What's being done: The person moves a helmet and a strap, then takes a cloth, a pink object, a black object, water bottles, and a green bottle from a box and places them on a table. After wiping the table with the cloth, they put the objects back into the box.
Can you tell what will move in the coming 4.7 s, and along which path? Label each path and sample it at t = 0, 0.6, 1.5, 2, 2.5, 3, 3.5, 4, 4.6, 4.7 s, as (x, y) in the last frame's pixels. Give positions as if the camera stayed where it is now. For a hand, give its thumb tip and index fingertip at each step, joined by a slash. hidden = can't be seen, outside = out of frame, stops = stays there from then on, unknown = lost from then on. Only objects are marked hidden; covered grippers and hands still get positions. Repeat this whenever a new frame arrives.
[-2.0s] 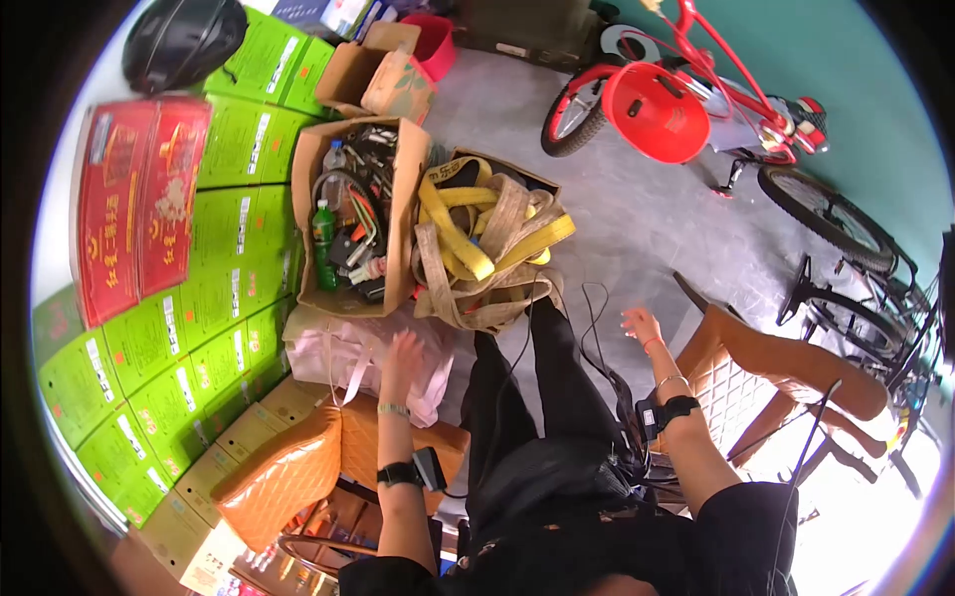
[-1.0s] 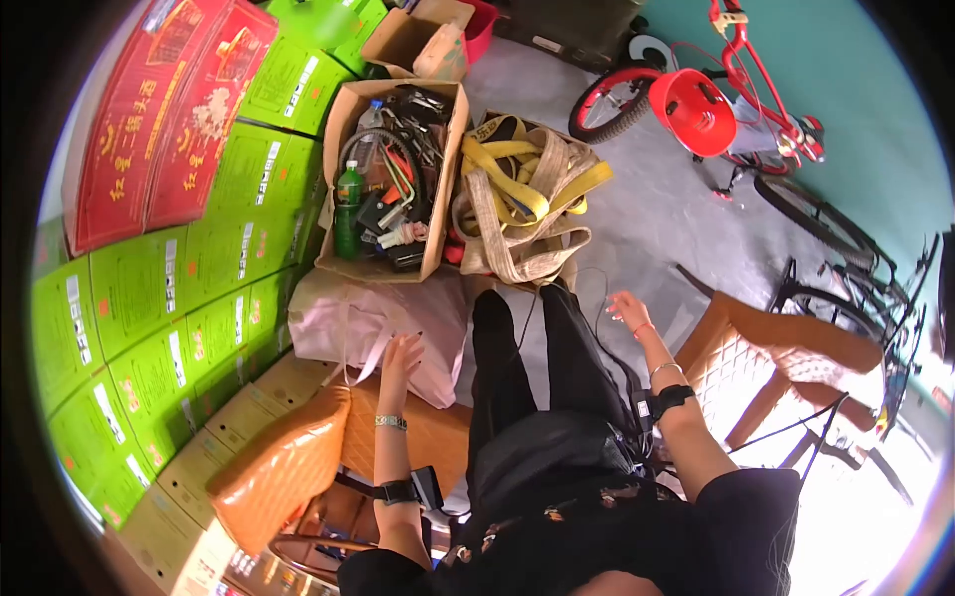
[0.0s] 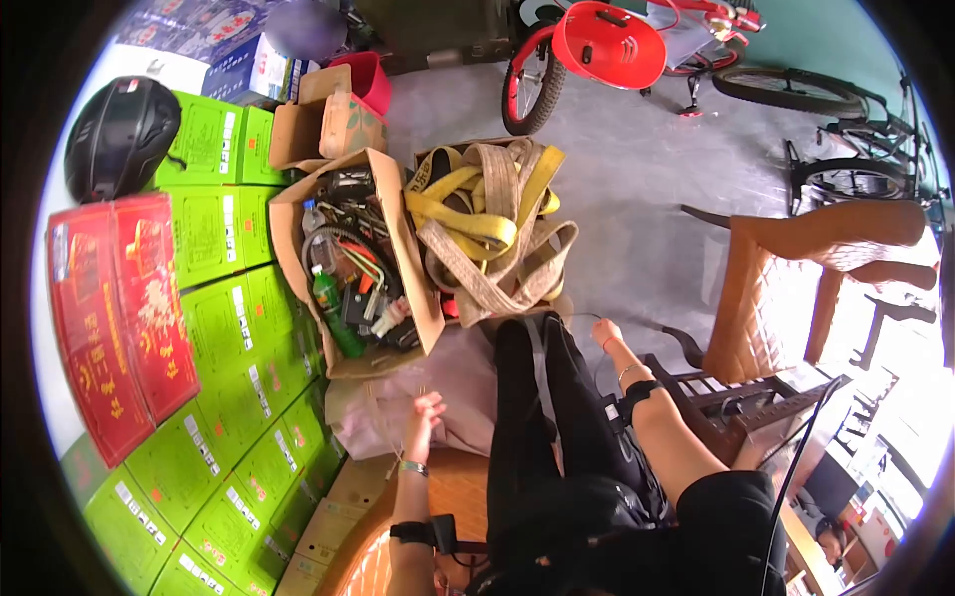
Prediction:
cardboard box of yellow and beige straps: (486, 231) (508, 225) (518, 221) (514, 229) (516, 241) (522, 247) (536, 240) (559, 229) (571, 211) (569, 212)
left hand: (432, 404)/(435, 391) (478, 298)/(456, 288) (468, 305)/(465, 304) (471, 316)/(468, 315) (458, 323)/(460, 322) (484, 325)/(484, 331) (520, 340)/(521, 345) (578, 323)/(579, 332) (617, 287)/(620, 296) (589, 291)/(592, 295)
right hand: (589, 323)/(592, 327) (551, 294)/(558, 300) (578, 286)/(583, 290) (578, 287)/(581, 293) (571, 306)/(574, 313) (583, 307)/(585, 311) (612, 285)/(614, 288) (638, 242)/(643, 245) (636, 251)/(644, 241) (624, 276)/(629, 269)

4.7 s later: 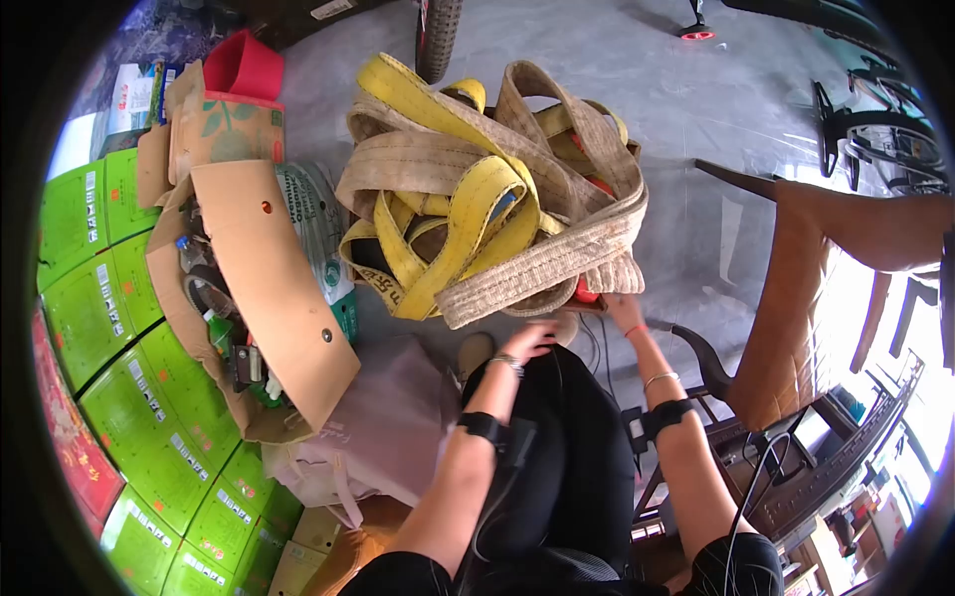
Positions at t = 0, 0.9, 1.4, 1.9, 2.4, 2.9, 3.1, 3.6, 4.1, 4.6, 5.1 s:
cardboard box of yellow and beige straps: (495, 201) (493, 183) (458, 259) stops
cardboard box of tools and bottles: (246, 301) (246, 301) (246, 301) (246, 301) (283, 345) (304, 339) (315, 333) (316, 326) (319, 426) (392, 590) outside
left hand: (547, 316)/(554, 318) (482, 277)/(497, 267) (381, 447)/(387, 434) (318, 484)/(331, 473) (313, 458)/(318, 455) (318, 455)/(323, 455) (319, 456)/(328, 453) (310, 456)/(317, 451) (346, 544)/(350, 533) outside outside
right hand: (604, 284)/(612, 271) (625, 260)/(616, 263) (633, 354)/(628, 365) (406, 394)/(419, 390) (208, 244)/(198, 219) (216, 246)/(221, 231) (232, 232)/(243, 213) (248, 217)/(260, 201) (222, 293)/(235, 275) (162, 511)/(162, 512) outside

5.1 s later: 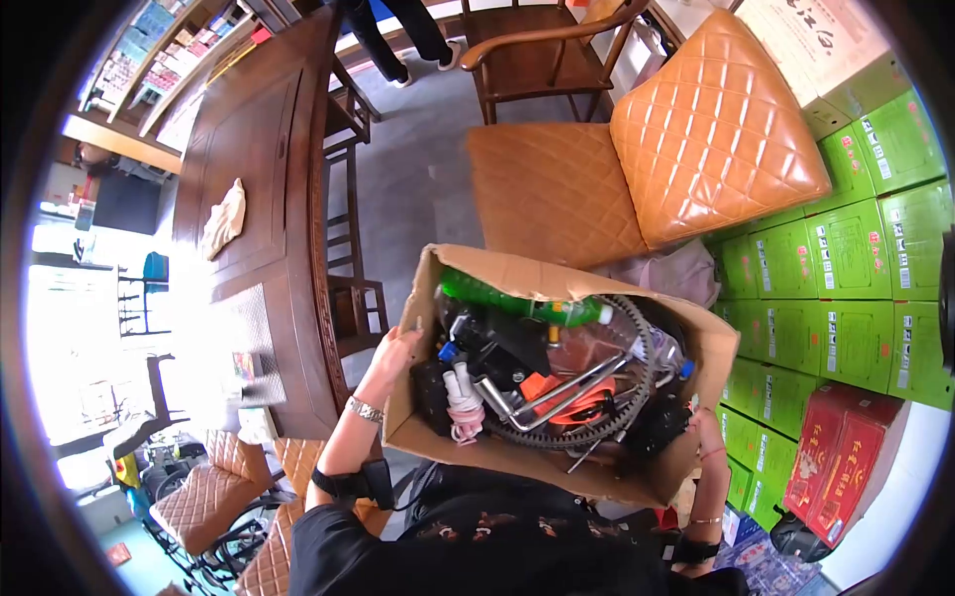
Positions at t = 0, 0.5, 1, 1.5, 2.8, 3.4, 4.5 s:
cardboard box of tools and bottles: (555, 372) (491, 320) (519, 230) (529, 213) (552, 188) (561, 211) (561, 211)
left hand: (418, 334)/(416, 337) (341, 254)/(341, 264) (441, 96)/(434, 109) (490, 74)/(483, 80) (508, 64)/(506, 60) (380, 139)/(387, 143) (388, 149)/(399, 154)
right hand: (692, 415)/(689, 413) (632, 311)/(632, 321) (630, 245)/(625, 249) (624, 218)/(616, 223) (607, 249)/(617, 261) (561, 210)/(568, 183) (533, 205)/(546, 198)

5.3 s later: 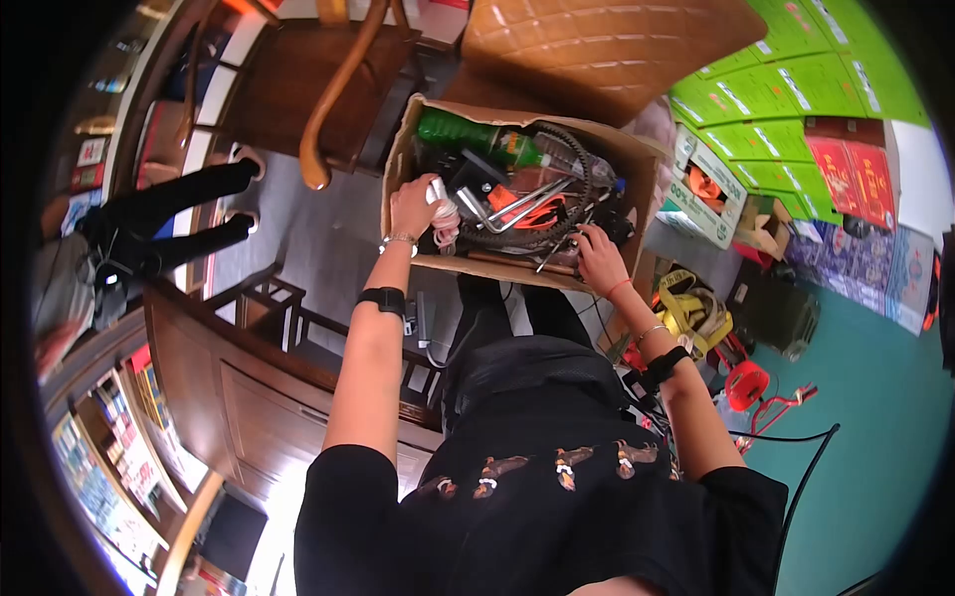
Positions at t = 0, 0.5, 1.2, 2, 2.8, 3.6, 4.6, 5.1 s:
pink and white bundled jump rope: (442, 213) (436, 223) (466, 491) (497, 484) (474, 508) (440, 540) (463, 538) (415, 506)
beige cloth: (372, 498) (372, 498) (372, 498) (372, 498) (458, 513) (417, 508) (443, 497) (419, 488)
left hand: (441, 204)/(434, 177) (421, 224)/(407, 221) (484, 513)/(486, 508) (512, 506)/(516, 496) (448, 551)/(434, 554) (471, 575)/(464, 564) (489, 572)/(500, 565) (442, 542)/(423, 529)
right hand: (586, 258)/(577, 236) (576, 238)/(582, 238) (528, 334)/(541, 328) (450, 524)/(434, 536) (466, 542)/(450, 547) (440, 560)/(435, 553) (453, 561)/(439, 550) (431, 552)/(414, 543)

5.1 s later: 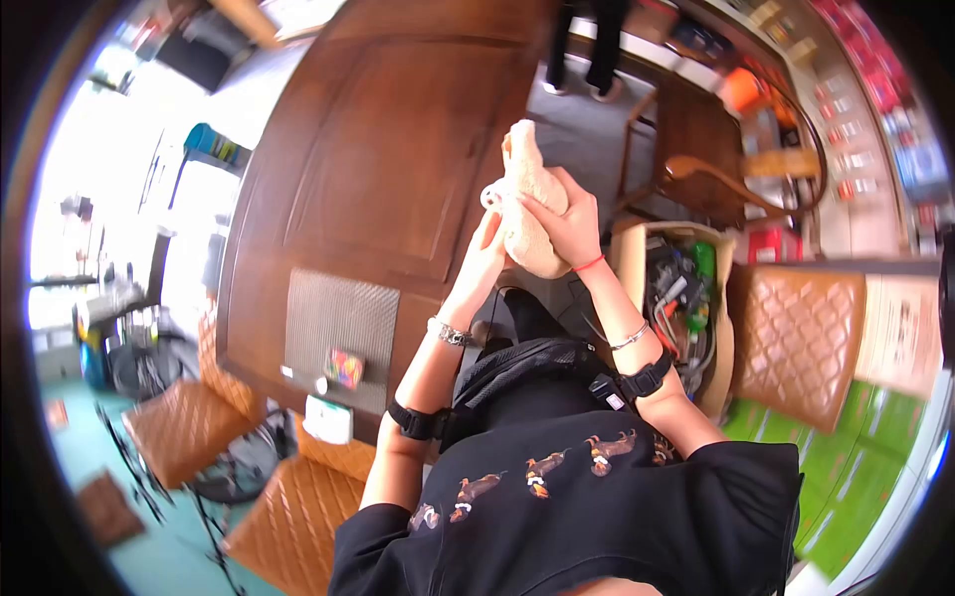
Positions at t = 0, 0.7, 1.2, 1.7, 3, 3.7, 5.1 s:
pink and white bundled jump rope: (495, 198) (726, 164) (812, 197) (805, 204) (802, 248) (820, 307) (824, 268)
beige cloth: (530, 204) (726, 198) (768, 266) (767, 226) (775, 273) (788, 307) (817, 332)
left hand: (507, 226)/(505, 202) (739, 172)/(729, 179) (826, 193)/(819, 201) (815, 208)/(807, 218) (819, 243)/(811, 254) (826, 293)/(823, 293) (817, 258)/(810, 265)
right hand: (524, 205)/(532, 183) (734, 202)/(742, 199) (768, 243)/(774, 233) (783, 213)/(788, 219) (791, 264)/(785, 268) (807, 304)/(805, 300) (831, 348)/(831, 323)

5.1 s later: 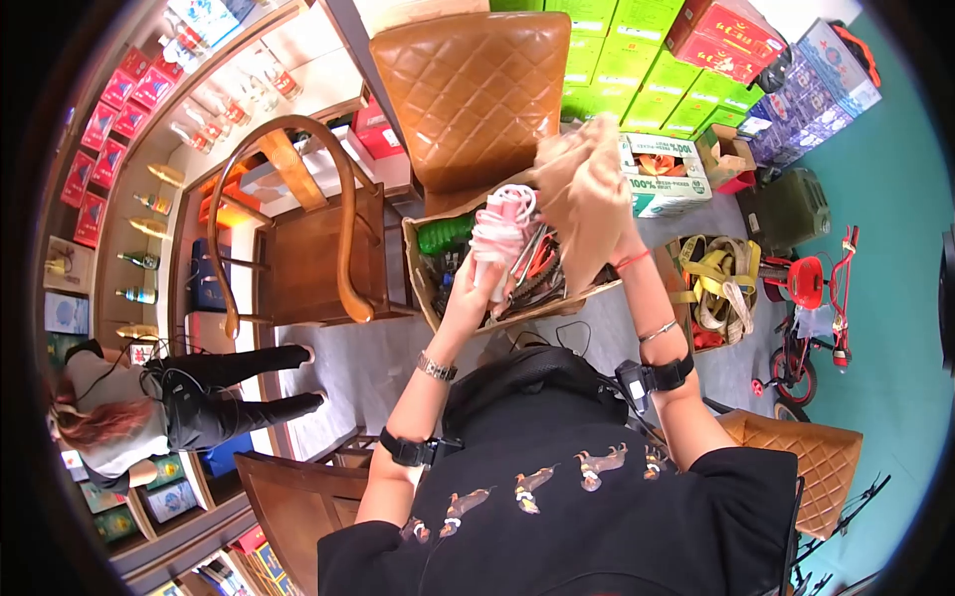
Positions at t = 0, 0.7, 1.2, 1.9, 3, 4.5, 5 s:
pink and white bundled jump rope: (501, 231) (525, 254) (470, 303) (501, 287) (482, 314) (478, 210) (490, 211)
beige cloth: (582, 197) (562, 264) (595, 279) (611, 251) (492, 292) (522, 241) (534, 261)
left hand: (500, 262)/(506, 254) (537, 281)/(542, 297) (467, 332)/(458, 330) (511, 304)/(499, 311) (466, 277)/(471, 275) (477, 198)/(483, 191) (486, 197)/(493, 194)
right hand: (602, 173)/(561, 172) (573, 232)/(529, 222) (594, 254)/(583, 261) (612, 224)/(596, 236) (502, 315)/(485, 303) (511, 231)/(513, 207) (516, 239)/(509, 240)

